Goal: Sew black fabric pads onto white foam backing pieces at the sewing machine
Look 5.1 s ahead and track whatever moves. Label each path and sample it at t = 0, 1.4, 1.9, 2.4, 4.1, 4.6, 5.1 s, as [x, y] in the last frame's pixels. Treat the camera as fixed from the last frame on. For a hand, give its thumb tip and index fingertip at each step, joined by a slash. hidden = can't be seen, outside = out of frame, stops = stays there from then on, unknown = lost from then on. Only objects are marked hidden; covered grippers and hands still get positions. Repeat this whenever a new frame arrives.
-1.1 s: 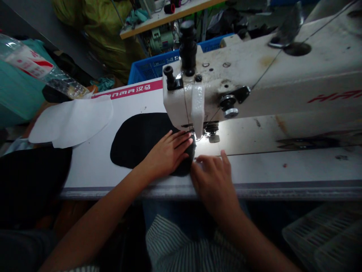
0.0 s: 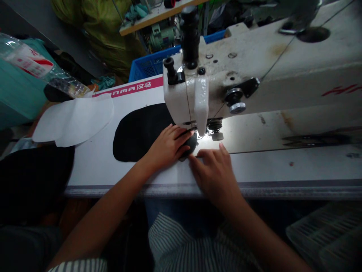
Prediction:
black fabric pad: [150, 134] [157, 168] [167, 180] [170, 170] hidden hidden hidden
white foam backing piece: [84, 120] [84, 120] [84, 120] [84, 120] [68, 119] [70, 119] [56, 114]
left hand: [189, 147]/[193, 135] [186, 142]/[186, 128] [189, 139]/[181, 128] [192, 217]/[196, 187] [104, 126]/[104, 125] [93, 121]/[91, 121] [58, 112]/[68, 115]
right hand: [193, 163]/[189, 156] [200, 145]/[195, 137] stops

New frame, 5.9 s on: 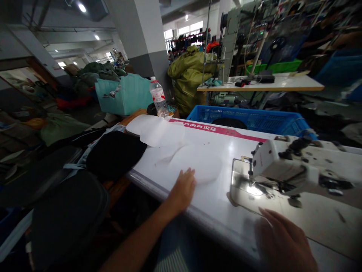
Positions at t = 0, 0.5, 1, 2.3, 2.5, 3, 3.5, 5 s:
white foam backing piece: [195, 164] [185, 184] [185, 184] [185, 184] [185, 184] [217, 209] [230, 264] hidden
black fabric pad: [115, 154] [115, 154] [114, 152] [201, 202] [208, 226] [202, 232] [206, 271] [210, 217]
left hand: [196, 183]/[199, 177] [141, 170]/[142, 161] [120, 166]/[124, 163] [187, 163]/[183, 160] [185, 179]/[182, 176] [192, 225]/[189, 201] [197, 256]/[197, 237] [208, 199]/[206, 200]
right hand: [259, 225]/[258, 211] [216, 224]/[211, 208] [221, 230]/[217, 212] [248, 213]/[250, 211] [256, 251]/[259, 244] [224, 236]/[225, 240] outside [239, 227]/[238, 230]

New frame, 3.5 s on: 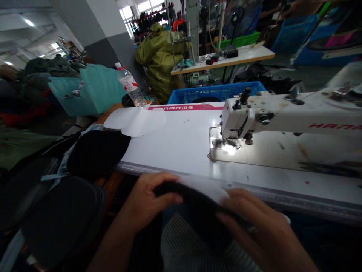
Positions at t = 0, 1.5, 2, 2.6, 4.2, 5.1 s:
black fabric pad: [195, 206] [198, 174] [196, 172] [197, 172] [204, 167] [203, 166]
left hand: [182, 192]/[182, 182] [189, 157]/[189, 160] [173, 150]/[172, 152] [172, 150]/[171, 152] unknown
right hand: [221, 211]/[219, 210] [214, 169]/[215, 173] [228, 177]/[227, 179] [229, 175]/[233, 175] [229, 177]/[224, 169] [242, 203]/[240, 199]

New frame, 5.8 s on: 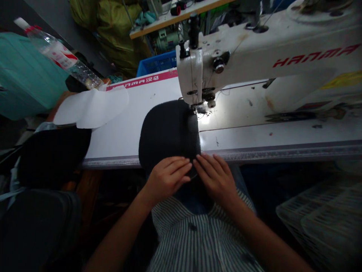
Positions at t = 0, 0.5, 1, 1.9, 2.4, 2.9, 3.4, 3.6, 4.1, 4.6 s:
black fabric pad: [169, 140] [170, 139] [170, 138] [169, 103] [168, 104] [167, 103] [160, 109] [158, 119] [159, 122] [160, 123]
left hand: [188, 173]/[191, 164] [190, 152]/[194, 138] [195, 149]/[201, 137] [190, 119]/[195, 116] [183, 130]/[188, 130] [183, 130]/[188, 129] [191, 121]/[193, 120] [193, 120]/[195, 121] [187, 128]/[193, 120] [185, 146]/[186, 129]
right hand: [201, 171]/[194, 162] [203, 171]/[193, 162] [204, 172]/[194, 163] [196, 121]/[189, 119] [200, 127]/[193, 123] [202, 129]/[195, 124] [202, 122]/[198, 119] [201, 122]/[198, 121] [203, 121]/[195, 117] [201, 143]/[192, 137]

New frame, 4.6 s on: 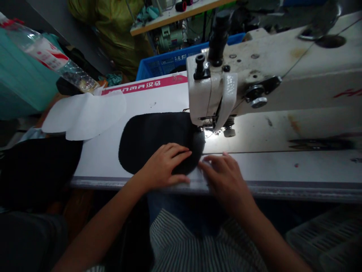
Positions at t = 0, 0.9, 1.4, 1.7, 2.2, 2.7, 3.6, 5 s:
black fabric pad: [160, 144] [161, 144] [162, 143] [161, 142] [160, 135] [161, 143] [164, 159] [167, 154]
left hand: [190, 175]/[192, 152] [184, 168]/[194, 161] [192, 170]/[196, 158] [195, 161]/[201, 148] [190, 147]/[197, 145] [193, 140]/[198, 132] [189, 149]/[194, 135] [190, 142]/[201, 135]
right hand: [210, 171]/[199, 162] [195, 179]/[191, 172] [201, 172]/[197, 163] [203, 173]/[197, 163] [207, 146]/[201, 140] [207, 153]/[202, 146] [210, 174]/[200, 165] [204, 151]/[203, 148]

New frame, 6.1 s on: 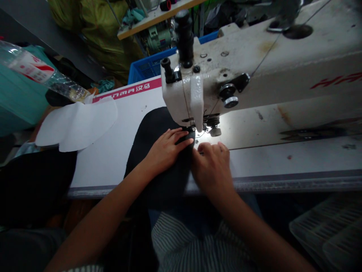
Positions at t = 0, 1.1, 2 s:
left hand: [180, 147]/[192, 141] [168, 188]/[185, 175] [181, 192]/[186, 174]
right hand: [195, 155]/[193, 152] [194, 197]/[188, 187] [202, 192]/[194, 179]

